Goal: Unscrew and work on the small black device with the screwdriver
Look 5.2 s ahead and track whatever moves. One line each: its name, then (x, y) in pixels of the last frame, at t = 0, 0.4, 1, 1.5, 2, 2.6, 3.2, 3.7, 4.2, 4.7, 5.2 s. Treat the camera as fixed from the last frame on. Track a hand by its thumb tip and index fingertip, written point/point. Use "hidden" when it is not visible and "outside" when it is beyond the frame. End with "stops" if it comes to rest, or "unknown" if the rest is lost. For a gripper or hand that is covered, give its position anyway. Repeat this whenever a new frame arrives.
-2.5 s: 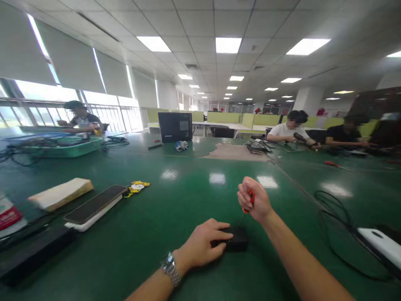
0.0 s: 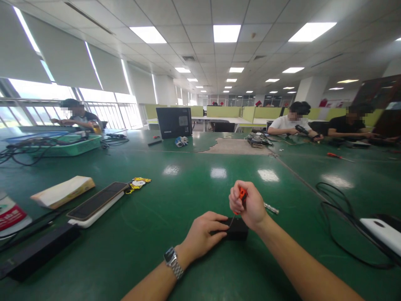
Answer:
black rectangular power adapter: (230, 229) (230, 230) (232, 229) (230, 229) (230, 230) (227, 227) (211, 214) stops
slim clear tester screwdriver: (269, 207) (269, 207) (269, 207) (269, 207) (269, 207) (262, 203) (259, 201) (237, 218) (238, 216) stops
left hand: (228, 235)/(231, 230) (226, 235)/(231, 230) (226, 235)/(231, 230) (226, 235)/(231, 230) (226, 236)/(231, 229) (222, 233)/(228, 223) (210, 213)/(210, 208) stops
right hand: (239, 182)/(239, 197) (234, 186)/(234, 201) (231, 189)/(231, 191) (231, 186)/(229, 188) (231, 182)/(233, 198) (242, 175)/(242, 178) (263, 208)/(265, 207) (243, 223)/(244, 222) (244, 220)/(245, 221) stops

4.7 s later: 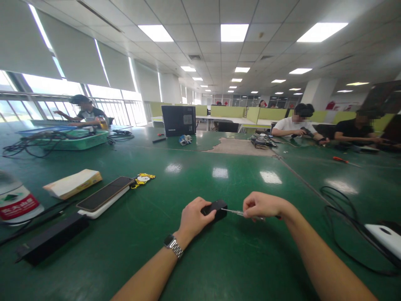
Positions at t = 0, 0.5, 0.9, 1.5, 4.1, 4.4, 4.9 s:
black rectangular power adapter: (214, 211) (214, 211) (215, 210) (215, 210) (54, 233) stops
black rectangular power adapter: (55, 238) (55, 238) (55, 238) (55, 238) (132, 212) (225, 224) (233, 222)
slim clear tester screwdriver: (242, 213) (242, 213) (241, 220) (242, 217) (260, 206) stops
left hand: (215, 210)/(213, 206) (214, 211)/(213, 206) (217, 215)/(214, 205) (217, 216)/(215, 206) (126, 218)/(134, 218) (221, 232)/(228, 232) (230, 228)/(235, 216)
right hand: (247, 217)/(248, 219) (247, 217)/(249, 220) (245, 223)/(247, 227) (243, 220)/(246, 219) (250, 202)/(259, 206) (250, 198)/(259, 205) (259, 176)/(261, 185)

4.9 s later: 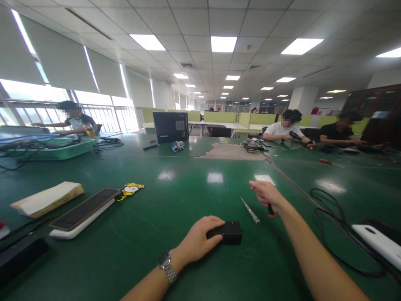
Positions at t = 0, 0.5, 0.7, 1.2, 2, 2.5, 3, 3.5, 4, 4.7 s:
orange and black screwdriver: (271, 210) (255, 206) (249, 206) (249, 206) (247, 204) (239, 202) (240, 202) (244, 202) (244, 205) (233, 216)
left hand: (222, 239)/(227, 226) (226, 246)/(230, 228) stops
right hand: (250, 182)/(253, 191) (254, 175)/(256, 187) (248, 177)/(251, 189) (250, 177)/(252, 188) (246, 175)/(248, 185) (236, 182)/(239, 187) (237, 183)/(235, 186) (239, 181)/(237, 181) (242, 184)/(242, 186) (230, 199)/(228, 189)

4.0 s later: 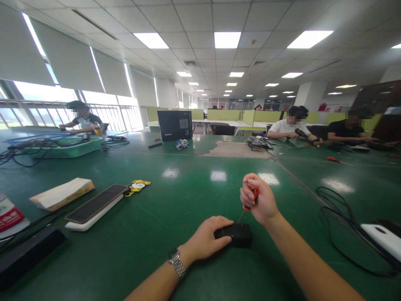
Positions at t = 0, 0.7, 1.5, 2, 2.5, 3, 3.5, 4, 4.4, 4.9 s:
black rectangular power adapter: (234, 235) (234, 235) (233, 235) (234, 235) (232, 234) (222, 220) (221, 218) (215, 215) (218, 217) (221, 217)
orange and black screwdriver: (249, 201) (239, 212) (237, 215) (239, 213) (254, 202) (296, 224) (265, 207) (263, 204) (256, 207) (249, 208)
slim clear tester screwdriver: (257, 211) (257, 211) (257, 211) (257, 211) (257, 211) (253, 207) (252, 216) (250, 212) (244, 215) (241, 214)
left hand: (231, 241)/(236, 225) (231, 241)/(236, 227) (230, 241)/(236, 228) (230, 241)/(236, 227) (230, 240)/(235, 225) (220, 229)/(221, 212) (219, 223)/(218, 209) (214, 218)/(213, 209) (217, 223)/(216, 211) (219, 230)/(220, 209)
right hand: (248, 181)/(247, 183) (235, 195)/(233, 185) (232, 198)/(232, 204) (233, 196)/(237, 202) (246, 177)/(247, 179) (253, 212)/(257, 213) (258, 219)/(258, 222) (256, 215)/(254, 217) (249, 219)/(248, 218) (242, 215)/(240, 214)

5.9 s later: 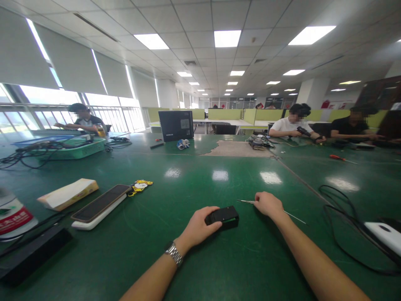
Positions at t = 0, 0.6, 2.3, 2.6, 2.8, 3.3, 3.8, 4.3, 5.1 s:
black rectangular power adapter: (36, 253) (36, 253) hidden hidden hidden (164, 227) (234, 228) (236, 237) (234, 236)
black rectangular power adapter: (222, 218) (222, 220) (51, 251) stops
orange and black screwdriver: (288, 214) (285, 212) (285, 212) (285, 212) (285, 212) (285, 212) (285, 212) (258, 197) (253, 200)
right hand: (257, 202)/(256, 204) (256, 199)/(256, 200) (255, 198)/(256, 200) (254, 198)/(256, 200) (254, 198)/(256, 200) (254, 198)/(256, 199) (254, 189)/(255, 188) (255, 173)/(255, 183) (251, 177)/(252, 186)

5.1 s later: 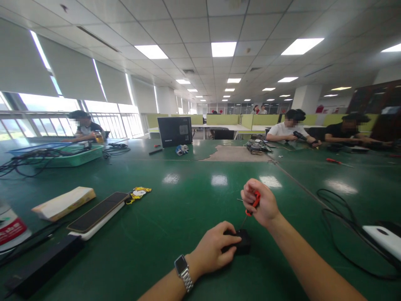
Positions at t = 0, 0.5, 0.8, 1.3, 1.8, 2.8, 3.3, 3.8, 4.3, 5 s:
black rectangular power adapter: (234, 243) (235, 244) (234, 244) (231, 242) (231, 242) (231, 242) (231, 241) (232, 240) (234, 235) (229, 226)
orange and black screwdriver: (252, 207) (251, 208) (251, 209) (243, 208) (243, 206) (244, 206) (244, 205) (242, 206) (239, 202) (239, 196)
left hand: (235, 252)/(244, 242) (234, 252)/(244, 244) (234, 251)/(244, 243) (232, 252)/(235, 236) (231, 250)/(234, 234) (231, 249)/(234, 235) (232, 249)/(235, 234) (232, 246)/(235, 233) (233, 238)/(235, 227) (222, 229)/(224, 217)
right hand: (250, 183)/(251, 192) (247, 185)/(248, 194) (247, 184)/(249, 194) (238, 187)/(239, 193) (240, 188)/(239, 193) (241, 187)/(238, 187) (241, 186)/(238, 187) (239, 188)/(238, 188) (232, 181)/(232, 185) (238, 181)/(235, 179)

